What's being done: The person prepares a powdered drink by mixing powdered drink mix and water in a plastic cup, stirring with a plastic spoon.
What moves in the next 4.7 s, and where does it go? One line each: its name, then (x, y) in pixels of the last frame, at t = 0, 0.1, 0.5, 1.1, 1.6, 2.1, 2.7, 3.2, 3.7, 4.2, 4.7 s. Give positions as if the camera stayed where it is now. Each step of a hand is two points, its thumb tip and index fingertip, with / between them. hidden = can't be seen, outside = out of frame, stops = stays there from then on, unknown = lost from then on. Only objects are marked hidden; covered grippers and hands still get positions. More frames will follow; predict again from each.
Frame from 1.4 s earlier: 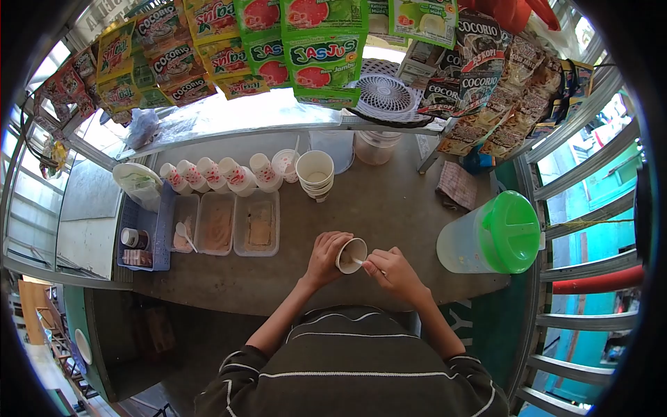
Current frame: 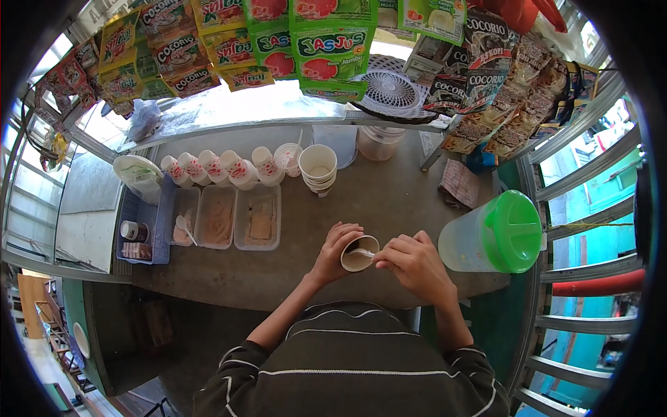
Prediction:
white paper cup with brown drink: (360, 253) (359, 253) (357, 251) (356, 250) (359, 252) (358, 240) (357, 233) (357, 231) stops
white plastic spoon: (367, 253) (365, 258) (361, 253) (363, 260) (369, 249) (374, 231) (363, 231) (362, 236) (364, 238) (371, 231) (372, 233)
right hand: (377, 266)/(380, 263) (377, 267)/(379, 265) (372, 262)/(373, 259) (381, 267)/(382, 265) (380, 261)/(381, 258) (385, 249)/(386, 247) (373, 256)/(372, 249) (371, 260)/(370, 254) (372, 254)/(372, 249) (373, 258)/(375, 254) (372, 257)/(374, 255)

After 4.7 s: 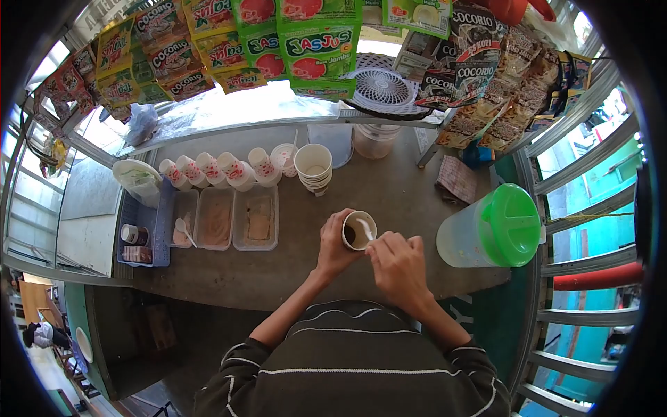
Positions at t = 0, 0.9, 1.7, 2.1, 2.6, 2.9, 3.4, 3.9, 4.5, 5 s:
white paper cup with brown drink: (359, 230) (364, 236) (360, 238) (354, 235) (352, 245) (349, 244) (344, 244) (347, 248) (348, 243) (350, 243)
white plastic spoon: (367, 229) (372, 235) (367, 236) (359, 236) (354, 246) (363, 243) (349, 245) (352, 243) (359, 239) (365, 241)
left hand: (369, 245)/(351, 212) (371, 249)/(360, 216) (369, 258)/(359, 219) (365, 256)/(352, 213) (362, 266)/(356, 221) (358, 264)/(353, 221) (359, 261)/(346, 219) (363, 266)/(350, 223) (362, 259)/(348, 218) (357, 258)/(348, 221)
right hand: (368, 253)/(370, 251) (372, 244)/(374, 246) (374, 241)/(378, 244) (370, 258)/(368, 254) (368, 263)/(366, 261) (370, 261)/(373, 259) (356, 252)/(359, 255) (358, 249)/(362, 254) (369, 239)/(367, 242) (366, 246)/(367, 248)

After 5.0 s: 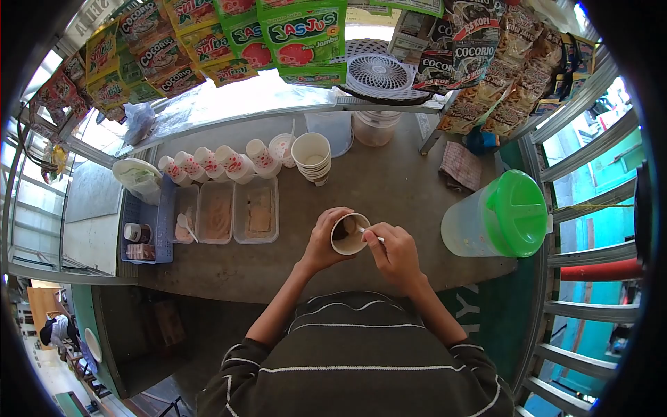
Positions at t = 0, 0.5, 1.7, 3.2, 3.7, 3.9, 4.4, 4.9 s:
white paper cup with brown drink: (350, 234) (357, 241) hidden (360, 246) stops
white plastic spoon: (365, 231) (368, 244) (366, 242) (368, 243) (366, 248) (366, 248) (364, 249) (367, 244)
left hand: (358, 249)/(348, 211) (360, 257)/(359, 224) unknown
right hand: (366, 236)/(367, 238) (369, 239)/(370, 244) (372, 237)/(369, 247) (369, 239)/(370, 242) (368, 243)/(370, 248) (368, 243)/(370, 247) (365, 247)/(366, 253) (370, 243)/(369, 248)

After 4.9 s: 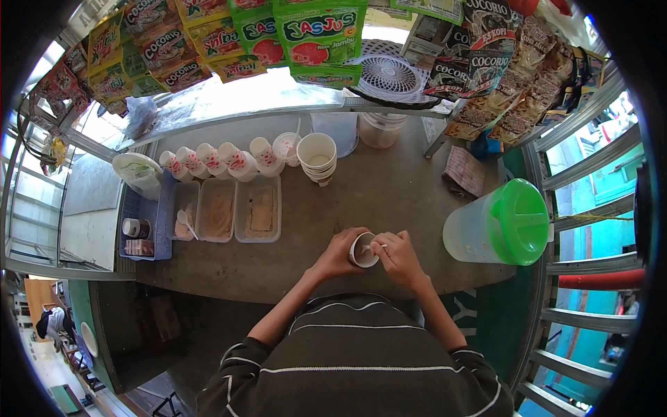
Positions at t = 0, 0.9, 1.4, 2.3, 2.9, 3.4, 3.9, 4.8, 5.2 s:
white plastic spoon: (371, 247) (376, 246) (376, 246) (373, 246) (364, 253) (365, 251) (368, 249) (360, 255) (363, 255)
left hand: (365, 266)/(368, 232) (365, 267)/(368, 231) (366, 267)/(369, 232) (365, 268)/(368, 232) (361, 264)/(357, 231) (360, 268)/(356, 232) stops

